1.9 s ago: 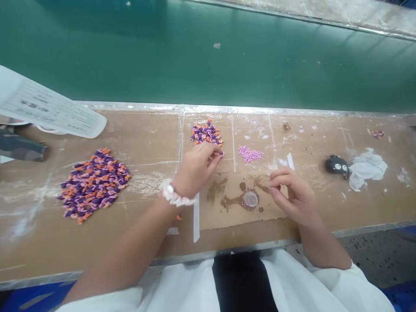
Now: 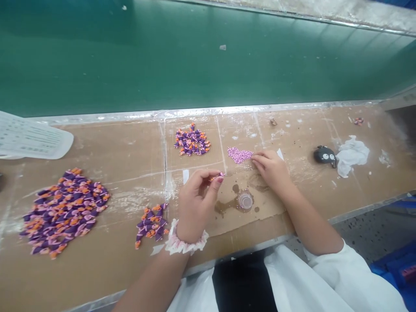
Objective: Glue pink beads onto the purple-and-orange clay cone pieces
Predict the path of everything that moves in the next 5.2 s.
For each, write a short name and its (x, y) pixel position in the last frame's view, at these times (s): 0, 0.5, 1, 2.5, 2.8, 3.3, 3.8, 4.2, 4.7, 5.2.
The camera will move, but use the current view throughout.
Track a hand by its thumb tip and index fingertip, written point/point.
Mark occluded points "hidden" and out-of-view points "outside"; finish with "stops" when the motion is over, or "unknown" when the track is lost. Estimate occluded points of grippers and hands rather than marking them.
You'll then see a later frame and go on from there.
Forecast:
purple-and-orange clay cone piece: (221, 175) (224, 185) (225, 185) (239, 196) (243, 198) (235, 191) (228, 185) (229, 184) (243, 197) (243, 198)
small pink bead: hidden hidden (252, 159) (244, 193) (246, 196) hidden hidden hidden (246, 199) (248, 199)
left hand: (220, 178)/(221, 175) (231, 184)/(229, 191) (233, 186)/(231, 191) (241, 196)/(245, 205) (243, 198)/(246, 206) (244, 199)/(247, 207) (235, 186)/(233, 187) (237, 184)/(235, 191) (250, 194)/(245, 201) (253, 197)/(245, 203)
right hand: (254, 160)/(249, 161) (258, 158)/(254, 162) (255, 160)/(252, 163) (246, 197)/(246, 198) (247, 197)/(249, 200) (249, 197)/(251, 203) (254, 199)/(255, 207) stops

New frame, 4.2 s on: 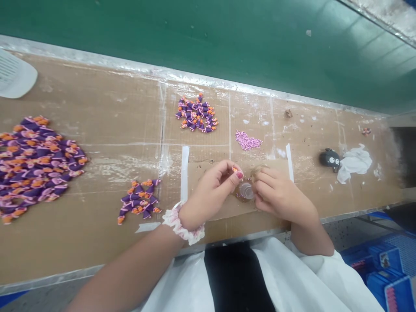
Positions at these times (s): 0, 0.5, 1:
purple-and-orange clay cone piece: (237, 171) (252, 188) (251, 188)
left hand: (247, 172)/(241, 179) (263, 186)/(251, 192) (264, 190)/(251, 194)

